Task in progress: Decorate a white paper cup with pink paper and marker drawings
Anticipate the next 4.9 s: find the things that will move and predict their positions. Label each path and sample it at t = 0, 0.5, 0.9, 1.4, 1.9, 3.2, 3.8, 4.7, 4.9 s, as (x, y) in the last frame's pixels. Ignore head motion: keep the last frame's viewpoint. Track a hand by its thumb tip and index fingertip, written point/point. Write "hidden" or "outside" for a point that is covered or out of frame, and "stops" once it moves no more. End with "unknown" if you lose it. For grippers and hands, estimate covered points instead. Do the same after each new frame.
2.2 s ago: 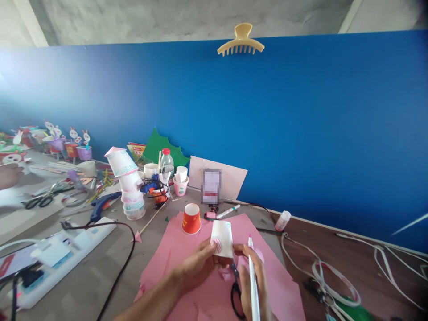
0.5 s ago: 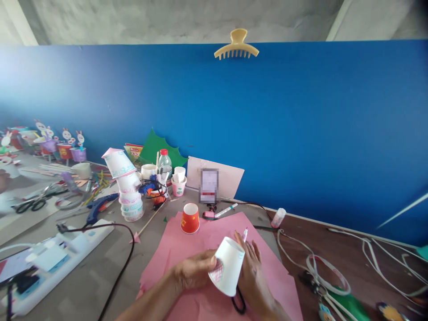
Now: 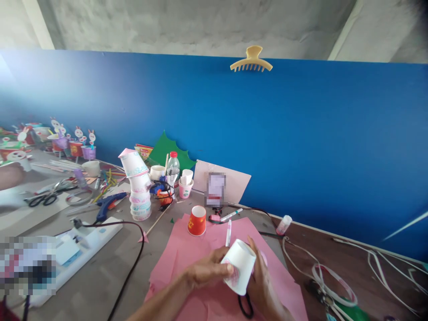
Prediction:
white paper cup: (239, 267) (242, 271) (238, 262) (234, 256) (234, 254) (230, 244) (229, 244) (236, 256) (234, 250)
white marker with pink tip: (229, 235) (228, 236) (225, 232) (221, 234) (222, 234) (214, 221) (217, 215) (228, 224) (226, 219)
white marker with teal tip: (231, 215) (231, 215) (231, 215) (228, 215) (241, 212) (223, 220) (227, 272) (225, 282) (225, 278)
left hand: (235, 269)/(245, 266) (242, 283)/(242, 272) (236, 270)/(240, 261) (230, 257)/(239, 254) (230, 255)/(240, 254) (223, 249)/(234, 241) (223, 246)/(237, 244) (228, 256)/(241, 249) (226, 252)/(241, 249)
right hand: (242, 261)/(247, 239) (253, 244)/(251, 237) (244, 222)/(237, 218) (240, 213)/(233, 214) (248, 219)/(245, 218) (229, 249)/(231, 256) (230, 264)/(223, 277) (234, 256)/(235, 273) (242, 252)/(242, 260)

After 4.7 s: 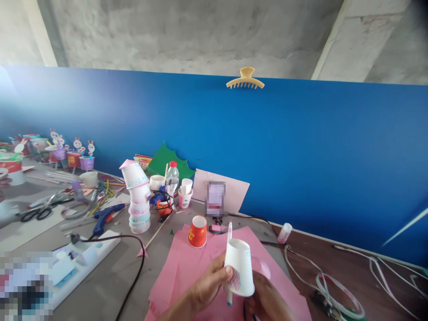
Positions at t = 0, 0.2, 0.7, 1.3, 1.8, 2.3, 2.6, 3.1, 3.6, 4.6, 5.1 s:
white paper cup: (239, 267) (237, 261) (238, 263) (238, 263) (236, 266) (227, 260) (243, 288) (269, 320) outside outside outside
white marker with pink tip: (229, 234) (227, 229) (224, 230) (225, 230) (230, 231) (227, 226) (237, 241) (252, 272) (256, 280) (255, 280) (252, 271)
white marker with teal tip: (229, 297) (229, 292) (250, 293) (234, 301) (223, 297) (214, 290) (228, 318) (257, 279) (259, 288) (256, 291) (248, 273)
small white marker cap: hidden hidden hidden hidden hidden (247, 308) (289, 249) (272, 255) (274, 256) (263, 261) (258, 255)
left hand: (231, 268)/(244, 260) (230, 264)/(244, 260) (226, 258)/(251, 274) (225, 258)/(244, 275) (222, 252)/(246, 264) (215, 252)/(244, 266) (232, 289)/(254, 280) outside outside outside outside
right hand: (237, 268)/(239, 287) (245, 263)/(245, 272) (234, 274)/(236, 297) (226, 293)/(236, 307) (219, 301)/(221, 310) (247, 305)/(246, 311) (288, 251)/(281, 249) (274, 247)/(270, 254) (272, 246)/(266, 247) (257, 258)/(251, 259) (251, 259)/(249, 260)

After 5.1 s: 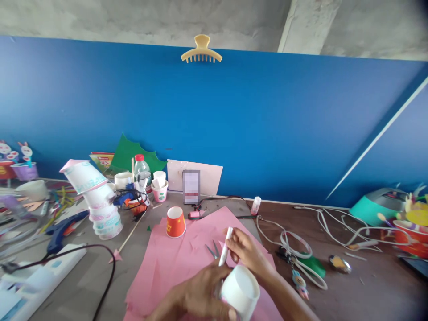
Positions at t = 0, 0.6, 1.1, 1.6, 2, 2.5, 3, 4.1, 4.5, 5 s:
white paper cup: (240, 293) (225, 269) (209, 244) (206, 238) (207, 236) (207, 239) (221, 263) (222, 262) (222, 262) (218, 264)
white marker with pink tip: (225, 248) (252, 230) (193, 238) stops
white marker with teal tip: (220, 251) (211, 236) (228, 263) (231, 246) (247, 230) (241, 234) (236, 238) hidden hidden (235, 247)
small white marker cap: (229, 233) (254, 212) hidden hidden hidden hidden (199, 223) stops
left hand: outside/(242, 295) (216, 281)/(230, 258) (197, 243)/(217, 239) (195, 237)/(217, 233) (200, 236)/(212, 238) (199, 238)/(216, 237) (212, 265)/(227, 264) (212, 262)/(233, 260) (210, 257)/(229, 269) (202, 258)/(228, 264)
right hand: (224, 238)/(224, 239) (249, 217)/(250, 225) (228, 243)/(224, 236) (221, 244)/(210, 240) (241, 227)/(240, 226) (231, 232)/(235, 239) (236, 226)/(238, 236) (229, 233)/(238, 248) (232, 233)/(239, 246) (236, 239)/(236, 247)

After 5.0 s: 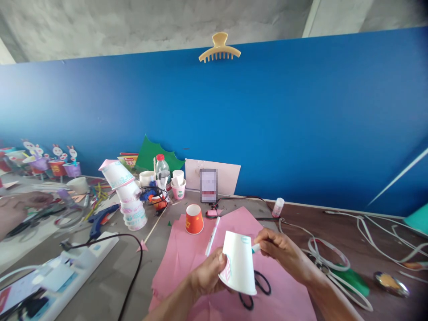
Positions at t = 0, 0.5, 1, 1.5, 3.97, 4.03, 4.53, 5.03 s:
white paper cup: (238, 263) (243, 274) (248, 279) (242, 273) (230, 237) (229, 237) (229, 234) (229, 238)
white marker with teal tip: (256, 248) (257, 241) hidden hidden (261, 261) (259, 262) (253, 256) (258, 267)
left hand: (222, 255)/(249, 264) (231, 273)/(253, 280) (242, 283)/(260, 279) (227, 266)/(251, 281) (224, 235)/(234, 233) (223, 234)/(234, 234) (237, 257)/(236, 230) unknown
right hand: (257, 240)/(257, 249) (257, 235)/(260, 255) (247, 235)/(259, 254) (259, 240)/(264, 257) (251, 251)/(248, 238) (250, 253)/(246, 238) (247, 249)/(244, 236) (249, 256)/(246, 243)

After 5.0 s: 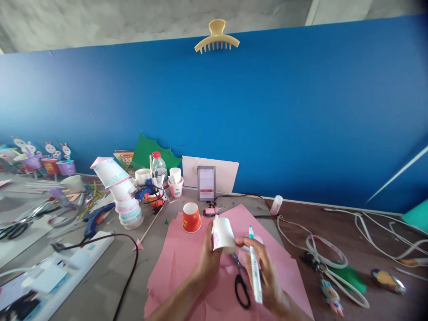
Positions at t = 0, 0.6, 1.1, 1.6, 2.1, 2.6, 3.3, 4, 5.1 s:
white marker with teal tip: (255, 266) (268, 283) (265, 279) (265, 279) (265, 277) (265, 270) (266, 247) (255, 252) (262, 266)
right hand: (247, 255)/(243, 241) (246, 262)/(236, 259) (243, 256)/(235, 260) (241, 257)/(235, 265) (242, 255)/(236, 266) (243, 252)/(237, 265) (259, 236)/(252, 225) (245, 248)/(242, 232) (243, 249)/(236, 249)

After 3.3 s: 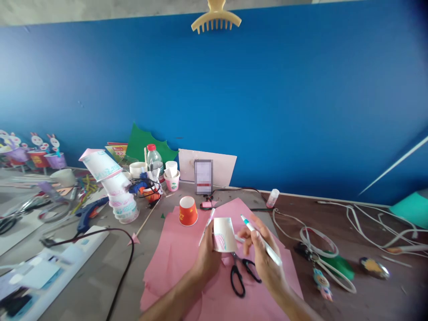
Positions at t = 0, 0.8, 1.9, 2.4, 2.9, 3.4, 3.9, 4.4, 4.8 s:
white marker with teal tip: (262, 241) (251, 246) (258, 259) (256, 257) (256, 258) (256, 258) (260, 254) stops
left hand: (223, 239)/(222, 225) (222, 230)/(228, 223) stops
right hand: (255, 230)/(248, 220) (241, 242)/(239, 226) (239, 243)/(232, 243) (237, 242)/(232, 243) (237, 243)/(231, 245) (237, 244)/(231, 249) (241, 240)/(235, 243) stops

